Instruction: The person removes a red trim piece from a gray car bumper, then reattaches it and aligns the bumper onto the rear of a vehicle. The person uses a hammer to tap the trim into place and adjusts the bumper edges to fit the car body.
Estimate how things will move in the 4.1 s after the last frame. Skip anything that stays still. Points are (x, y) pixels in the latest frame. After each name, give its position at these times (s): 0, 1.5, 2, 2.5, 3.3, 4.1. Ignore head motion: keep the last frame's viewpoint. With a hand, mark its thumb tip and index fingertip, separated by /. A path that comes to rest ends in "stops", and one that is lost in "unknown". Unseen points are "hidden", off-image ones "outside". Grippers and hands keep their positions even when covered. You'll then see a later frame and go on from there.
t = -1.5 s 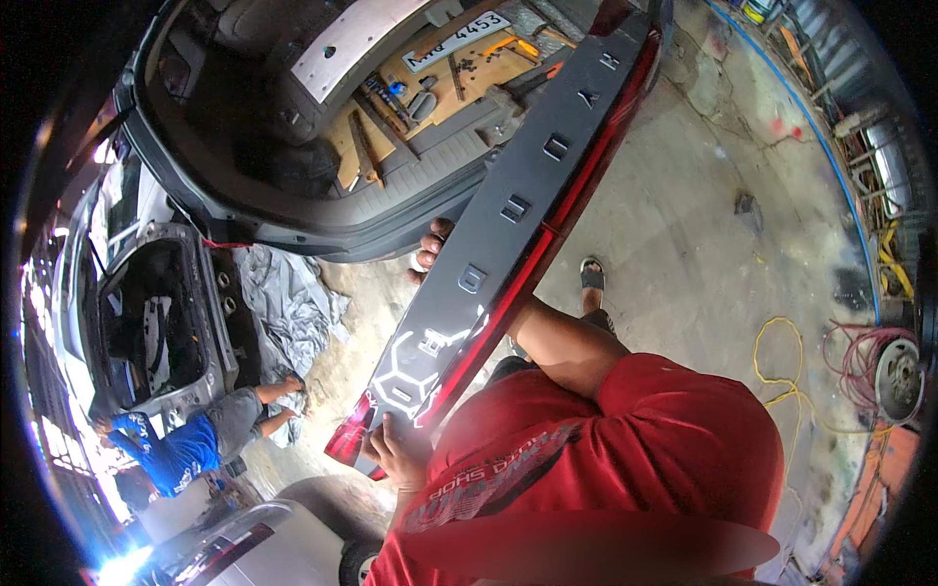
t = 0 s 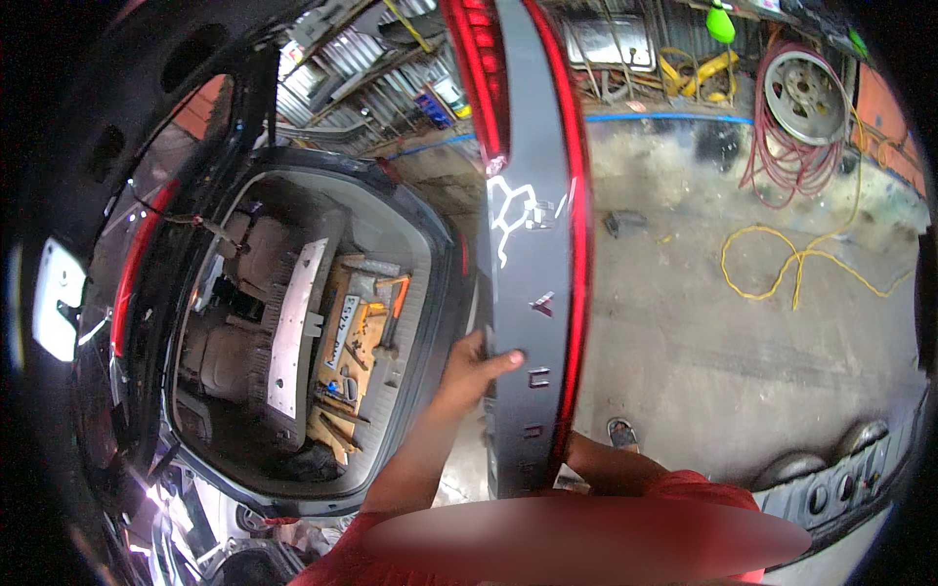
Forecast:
gray Hyundai trim panel with red taillights: (531, 418) (726, 25) (739, 93) (668, 151) (665, 101) (614, 58)
gray car tailgate: (95, 249) (66, 462) (103, 334) (148, 341) (250, 351) (236, 324)
right hand: (519, 406)/(489, 413) (799, 43)/(729, 26) (775, 83)/(709, 54) (670, 139)/(634, 149) (685, 81)/(650, 85) outside/(542, 36)

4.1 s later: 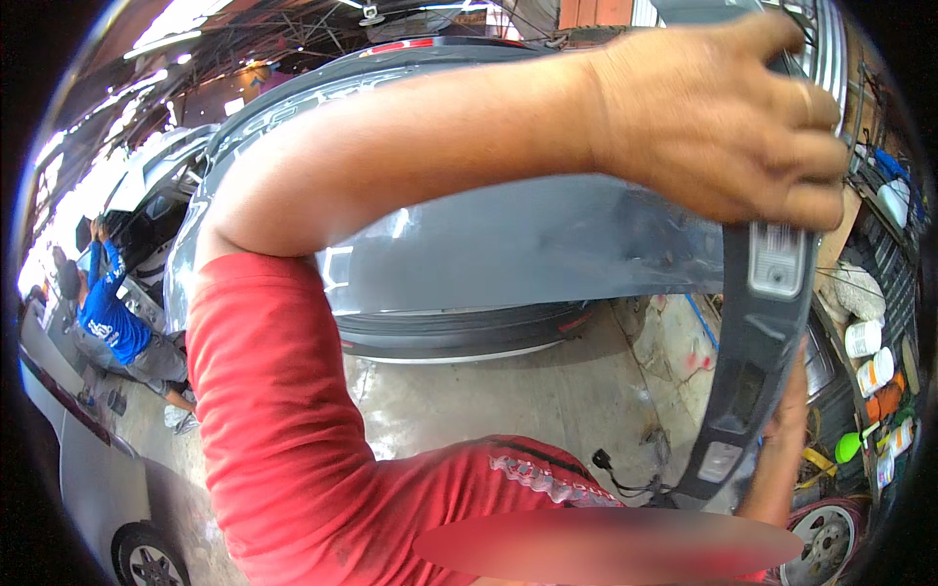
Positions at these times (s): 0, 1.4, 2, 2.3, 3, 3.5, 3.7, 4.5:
gray Hyundai trim panel with red taillights: (755, 388) outside outside (471, 8) (476, 36) (476, 52) (474, 58) (472, 46)
left hand: (776, 174)/(799, 171) outside (324, 11)/outside (330, 20)/outside (352, 37)/(354, 14) (353, 51)/(353, 25) (350, 53)/(350, 27) (364, 61)/(367, 24)
right hand: (804, 335)/(768, 322) (744, 33)/(742, 20) (672, 24)/(674, 21) (658, 27)/(659, 22) (639, 47)/(639, 40) (640, 58)/(639, 53) (642, 59)/(639, 53) (652, 64)/(655, 48)

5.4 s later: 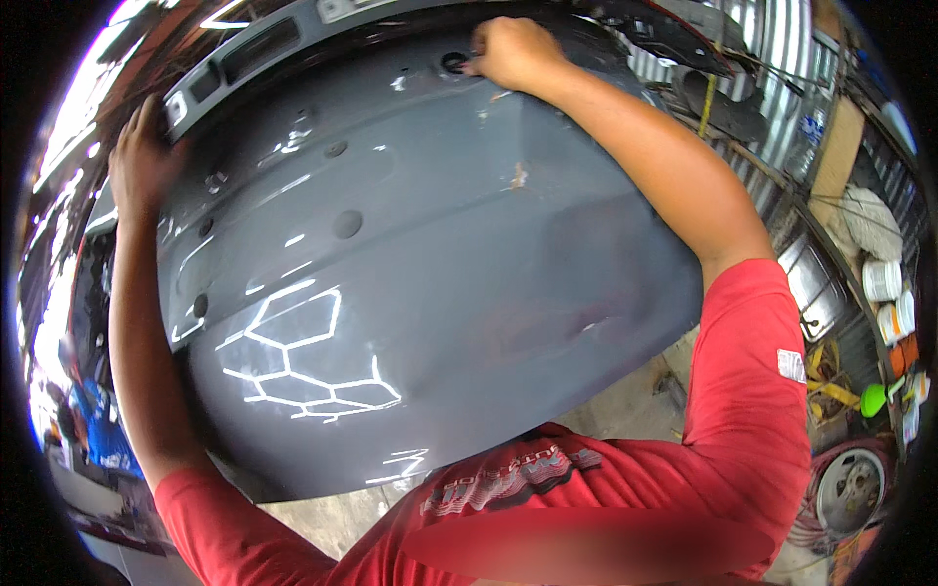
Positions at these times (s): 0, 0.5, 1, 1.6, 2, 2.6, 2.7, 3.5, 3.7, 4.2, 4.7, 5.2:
gray Hyundai trim panel with red taillights: (264, 47) (258, 65) (263, 72) (231, 112) (274, 125) (279, 85) (280, 72) (299, 79) (303, 82) (299, 103) (297, 102) (300, 95)
left hand: (177, 131)/(155, 92) (169, 146)/(152, 106) (173, 156)/(153, 114) (173, 189)/(149, 137) (147, 269)/(132, 190) (102, 254)/(91, 226) (93, 246)/(83, 218) (124, 253)/(108, 215) (136, 261)/(110, 207) (135, 254)/(120, 173) (133, 271)/(107, 218) (141, 260)/(108, 225)
right hand: (469, 69)/(483, 54) (479, 101)/(471, 67) (642, 70)/(658, 24) (623, 63)/(641, 24) (648, 69)/(660, 40) (649, 63)/(661, 42) (645, 55)/(655, 32) (643, 64)/(632, 17) (644, 67)/(628, 20) (646, 80)/(617, 22) (658, 84)/(615, 34) (655, 69)/(639, 41)

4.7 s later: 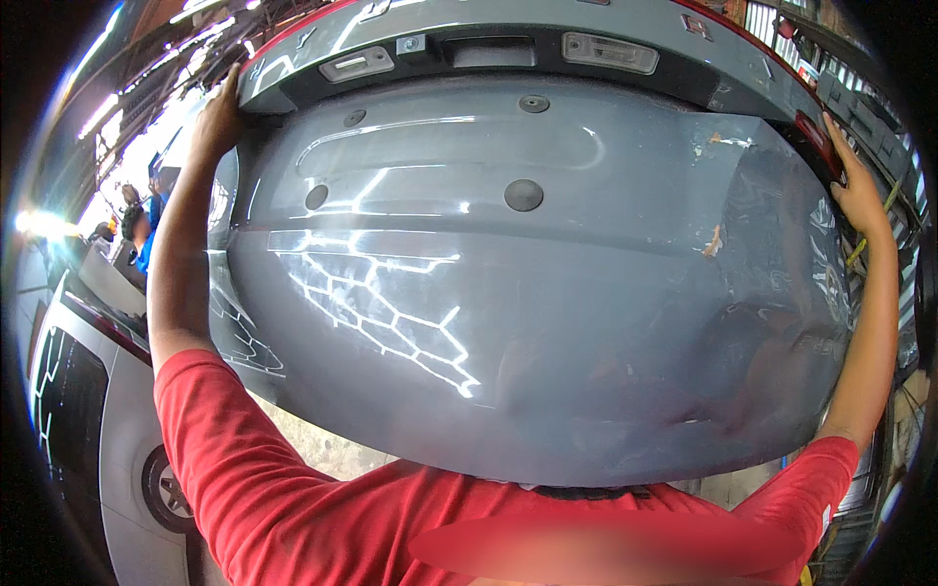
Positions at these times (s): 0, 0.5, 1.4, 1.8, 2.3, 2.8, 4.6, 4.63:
gray Hyundai trim panel with red taillights: (495, 22) (499, 17) (492, 14) (515, 19) (456, 22) (481, 20) stops
left hand: (253, 120)/(243, 62) (266, 112)/(242, 70) (368, 40)/outside (396, 72)/(373, 8) (354, 94)/(336, 31) (297, 105)/(264, 51) (218, 128)/(233, 151) (218, 128)/(234, 149)
right hand: (843, 189)/(824, 116) (844, 171)/(840, 134) (853, 161)/(838, 166) (861, 174)/(847, 183) (845, 179)/(837, 188) (851, 151)/(865, 154) (500, 73)/(448, 10) (501, 73)/(447, 10)

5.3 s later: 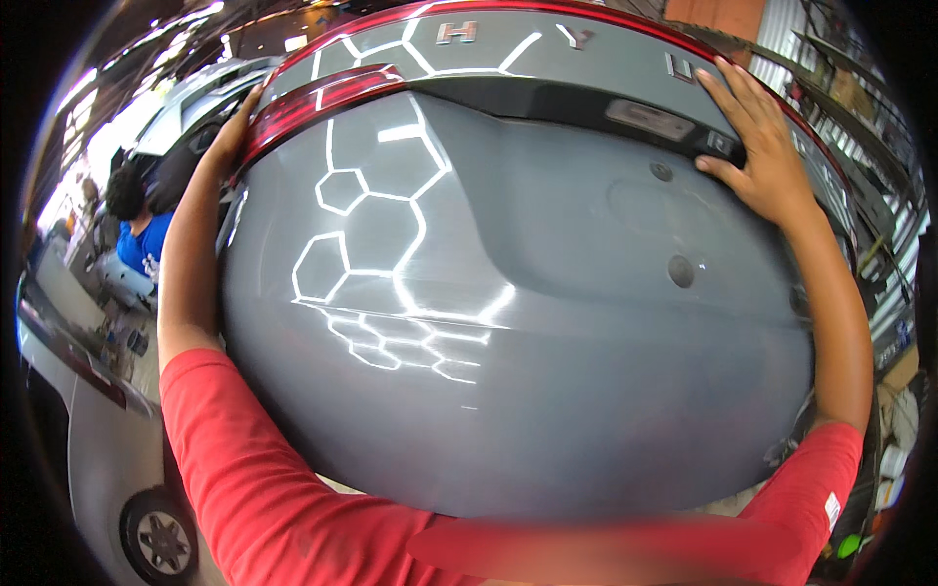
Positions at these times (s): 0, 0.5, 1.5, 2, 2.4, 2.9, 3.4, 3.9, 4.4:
gray Hyundai trim panel with red taillights: (762, 132) (736, 109) (720, 130) (702, 107) (693, 104) (614, 124) (434, 107) (449, 103) (429, 106)
gray car tailgate: (674, 344) (674, 344) (674, 344) (567, 324) (563, 315) (536, 315) (520, 332) (475, 320) (475, 320)
left hand: (258, 89)/(272, 114) (255, 92)/(265, 110) (277, 99)/(299, 114) (276, 102)/(295, 122) (273, 111)/(287, 130) (285, 139)/(300, 171) (283, 147)/(299, 185) stops
right hand: (711, 156)/(703, 75) (490, 21)/outside (239, 80)/(247, 33) (251, 117)/(254, 73) (285, 119)/(306, 58) (325, 128)/(332, 71) (334, 125)/(336, 69) (338, 117)/(357, 57) (307, 91)/(319, 37)

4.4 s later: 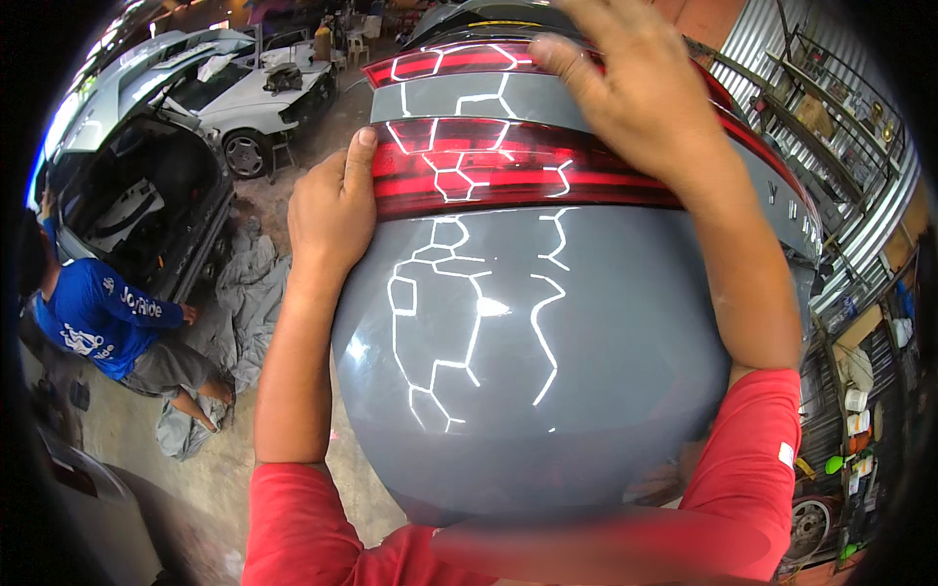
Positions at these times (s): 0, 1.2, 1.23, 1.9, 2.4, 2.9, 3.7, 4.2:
gray Hyundai trim panel with red taillights: (802, 227) (717, 186) (707, 182) (545, 140) (561, 143) (773, 221) (792, 211) (814, 235)
left hand: (371, 132)/(364, 178) (345, 165)/(377, 187) (346, 169)/(380, 187) (354, 168)/(377, 193) (374, 178)/(369, 197) (355, 189)/(356, 211) (352, 202)/(355, 211) (376, 208)/(352, 175)
right hand: (538, 57)/outside (375, 43)/outside (385, 49)/outside (419, 42)/(465, 30) (417, 58)/(438, 43) (382, 65)/(392, 17) (410, 51)/outside (746, 222)/(760, 146)

